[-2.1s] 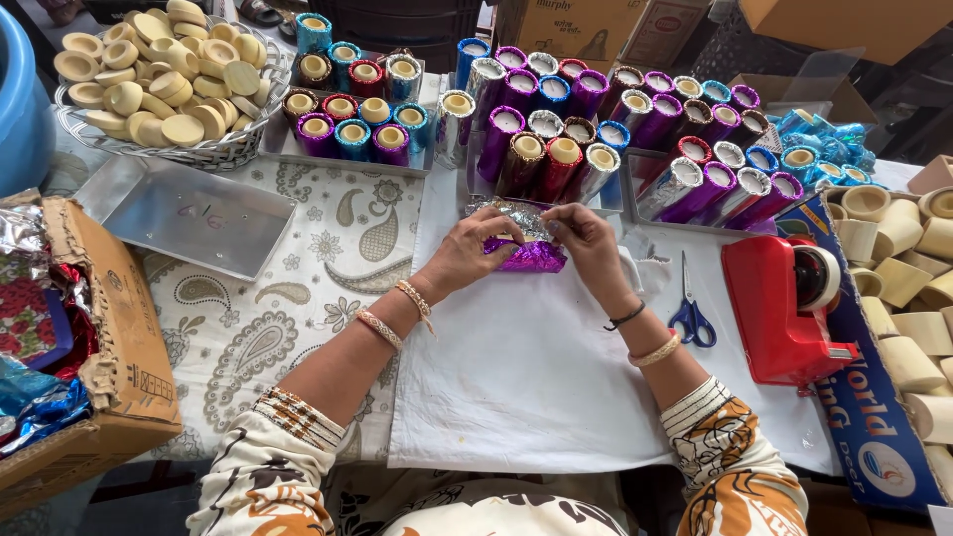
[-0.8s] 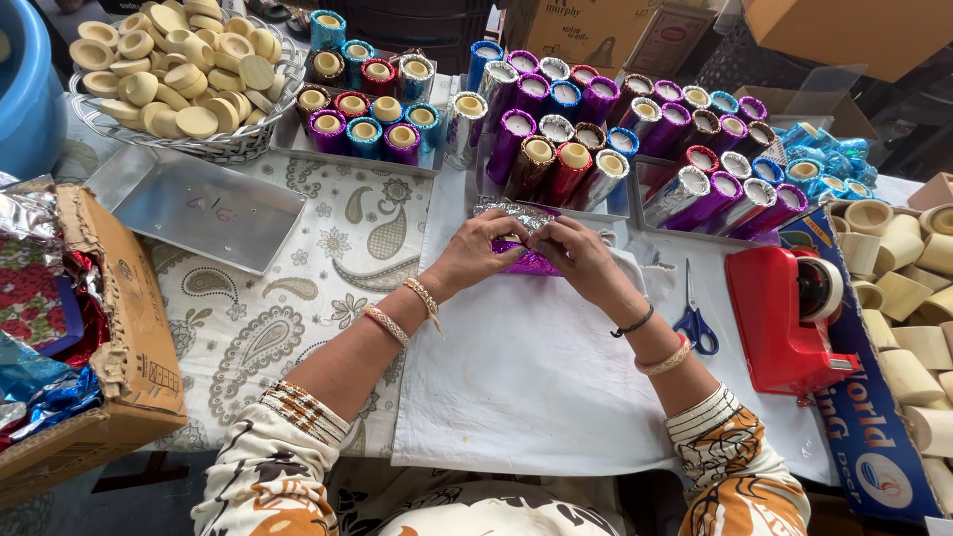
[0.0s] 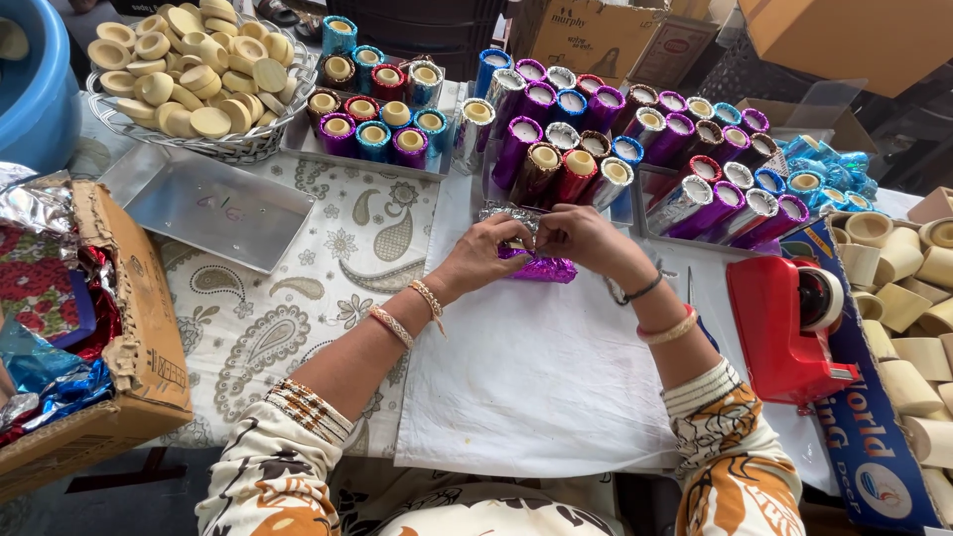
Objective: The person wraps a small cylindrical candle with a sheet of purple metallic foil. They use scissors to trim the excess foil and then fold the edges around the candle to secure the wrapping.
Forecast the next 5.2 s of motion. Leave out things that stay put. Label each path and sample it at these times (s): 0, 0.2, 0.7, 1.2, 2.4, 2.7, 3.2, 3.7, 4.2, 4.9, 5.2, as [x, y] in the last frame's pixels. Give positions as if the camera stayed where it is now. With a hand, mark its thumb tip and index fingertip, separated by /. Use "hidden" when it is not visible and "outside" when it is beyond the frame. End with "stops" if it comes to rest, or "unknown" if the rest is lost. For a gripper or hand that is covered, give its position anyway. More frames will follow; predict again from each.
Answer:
left hand: [527, 262]/[528, 247] [530, 260]/[537, 242] [527, 261]/[531, 251] [522, 250]/[516, 233] [518, 256]/[519, 188] [518, 250]/[521, 231] [511, 247]/[521, 241] [521, 240]/[522, 223] [521, 267]/[537, 256] [520, 258]/[530, 253] [526, 259]/[532, 256]
right hand: [540, 250]/[542, 237] [541, 249]/[538, 237] [546, 245]/[538, 242] [557, 214]/[556, 206] [551, 245]/[548, 240] [560, 282]/[545, 232] [547, 272]/[539, 241] [544, 245]/[546, 232] [549, 229]/[548, 218] [546, 237]/[542, 229] [547, 250]/[542, 241]

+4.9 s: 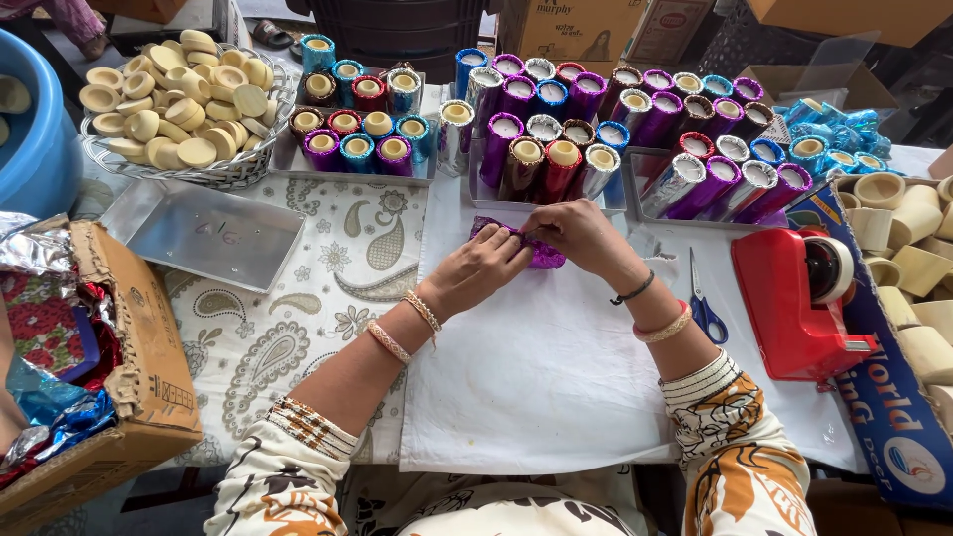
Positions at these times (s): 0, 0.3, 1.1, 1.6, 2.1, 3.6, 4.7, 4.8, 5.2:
left hand: [507, 259]/[516, 253] [512, 260]/[519, 256] [493, 252]/[497, 241] [484, 256]/[476, 249] [480, 258]/[472, 254] [499, 251]/[517, 243] [502, 262]/[517, 250] [505, 260]/[518, 249] [522, 264]/[524, 228]
right hand: [530, 235]/[526, 228] [534, 248]/[528, 240] [544, 274]/[523, 249] [545, 272]/[521, 251] [545, 271]/[524, 252] [558, 247]/[549, 241] [539, 258]/[536, 237] [539, 258]/[534, 237] [541, 258]/[535, 248]

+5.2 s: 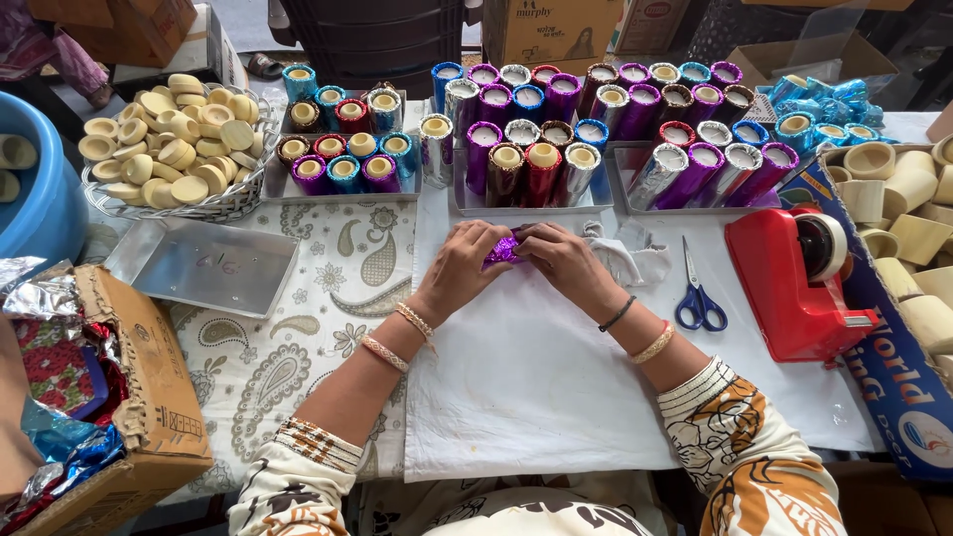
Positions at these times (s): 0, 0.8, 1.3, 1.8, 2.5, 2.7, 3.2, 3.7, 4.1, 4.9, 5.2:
left hand: [508, 267]/[506, 232] [507, 259]/[502, 239] [480, 270]/[491, 259] [505, 266]/[507, 236] [497, 250]/[498, 236] [501, 249]/[497, 237] [481, 259]/[490, 252] [500, 246]/[490, 232] [498, 251]/[489, 224] [492, 260]/[502, 249] [491, 261]/[500, 253]
right hand: [527, 260]/[519, 250] [533, 264]/[516, 251] [537, 268]/[516, 253] [535, 268]/[516, 251] [537, 266]/[516, 249] [536, 266]/[516, 249] [534, 267]/[516, 250] [528, 260]/[512, 242] [527, 257]/[516, 245] [527, 262]/[516, 248] [553, 246]/[553, 234]

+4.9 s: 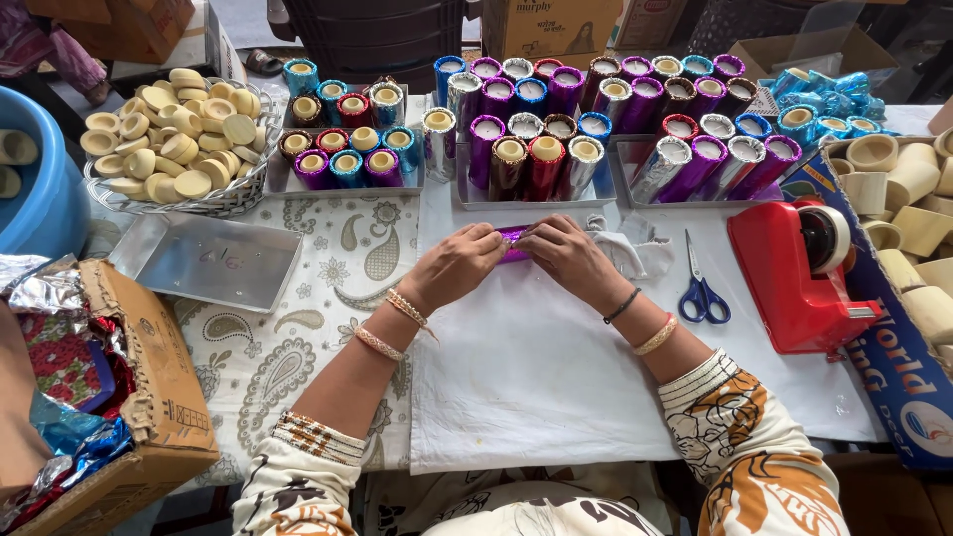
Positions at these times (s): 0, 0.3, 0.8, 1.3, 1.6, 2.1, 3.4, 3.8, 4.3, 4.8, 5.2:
piece of clear tape: hidden hidden hidden [832, 276] [846, 276] [852, 336] [525, 236] hidden hidden hidden hidden
left hand: [493, 256]/[503, 245] [492, 256]/[501, 248] [497, 256]/[503, 241] [499, 252]/[503, 233] [499, 252]/[504, 232] [492, 259]/[500, 239] [495, 257]/[504, 248] [497, 257]/[515, 232] [495, 262]/[513, 230] [496, 266]/[497, 222] [490, 256]/[482, 242]
right hand: [528, 258]/[517, 243] [554, 241]/[554, 229] [844, 277]/[857, 278] [837, 293]/[847, 287] [855, 294]/[856, 289] [850, 334]/[855, 334] [528, 234]/[537, 228] [527, 240]/[544, 239] [528, 258]/[551, 247] [554, 231]/[561, 219] [511, 262]/[494, 236]

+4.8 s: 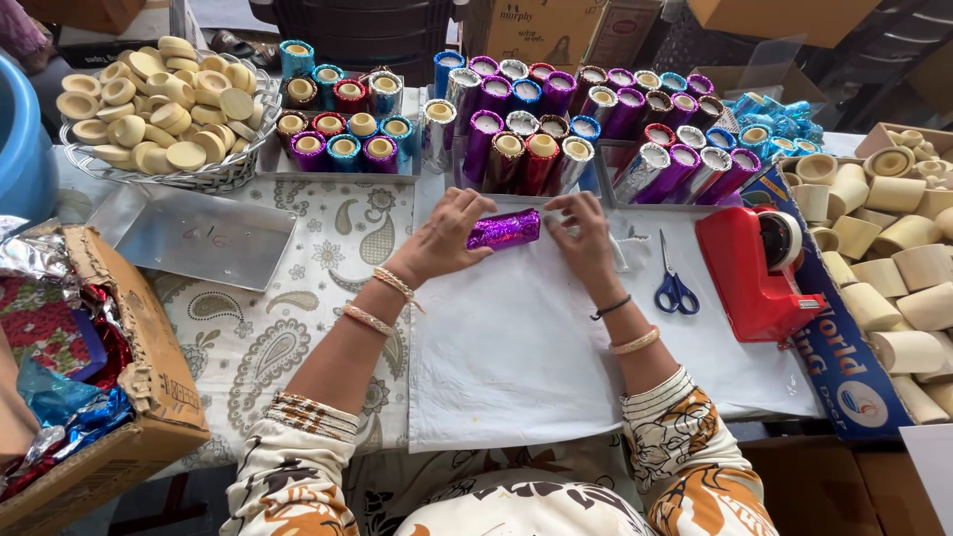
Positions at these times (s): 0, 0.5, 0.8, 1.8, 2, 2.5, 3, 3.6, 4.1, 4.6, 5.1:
purple foil-wrapped candle: [503, 231] [491, 234] [488, 237] [486, 227] [489, 227] [489, 226] [488, 225] [486, 223] [486, 222] [493, 226] [497, 227]
left hand: [489, 252]/[494, 208] [483, 243]/[476, 228] [460, 247]/[465, 222] [476, 223]/[451, 191] [483, 225]/[463, 194] [457, 209]/[439, 187] [463, 209]/[441, 178] [468, 212]/[448, 188] [474, 213]/[454, 189] [482, 218]/[474, 210] [487, 223]/[488, 218]
right hand: [544, 221]/[552, 209] [505, 249]/[491, 222] [504, 248]/[486, 229] [505, 249]/[486, 223] [506, 249]/[491, 227] [505, 249]/[487, 224] [505, 246]/[487, 223] [506, 246]/[487, 221] [502, 243]/[494, 212] [502, 243]/[499, 216] [502, 243]/[501, 217]

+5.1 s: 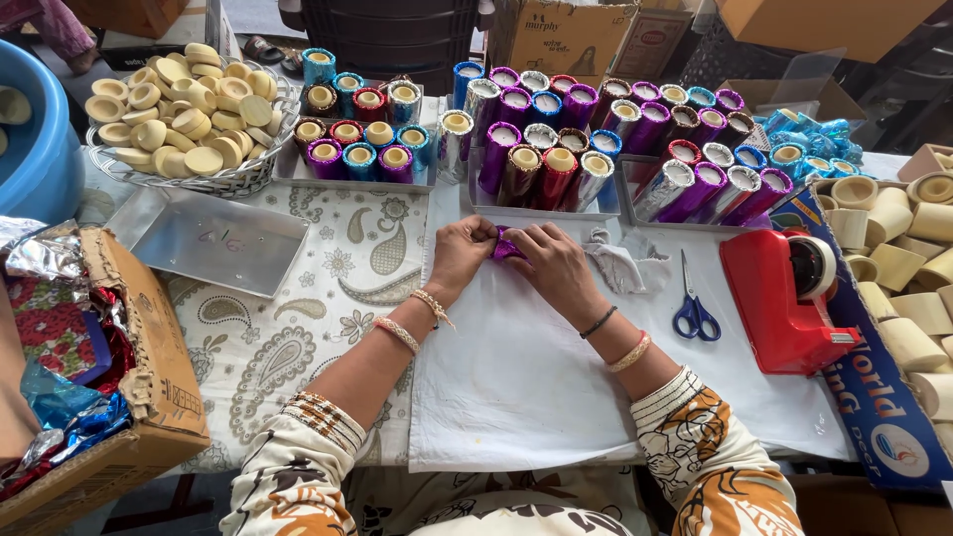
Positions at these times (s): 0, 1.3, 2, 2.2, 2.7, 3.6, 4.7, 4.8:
purple foil-wrapped candle: [505, 244] [513, 243] [512, 242] [513, 242] [523, 238] [520, 240] [526, 246] [526, 247]
left hand: [495, 239]/[497, 234] [506, 239]/[502, 229] [506, 240]/[510, 238] [510, 235]/[509, 243] [508, 243]/[503, 233] [512, 247]/[501, 248] [512, 250]/[511, 244] [514, 250]/[513, 247]
right hand: [508, 261]/[507, 235] [510, 257]/[514, 226] [510, 257]/[514, 227] [512, 257]/[515, 227] [522, 267]/[535, 207] [523, 260]/[519, 226] [525, 263]/[520, 232] [525, 264]/[521, 234]

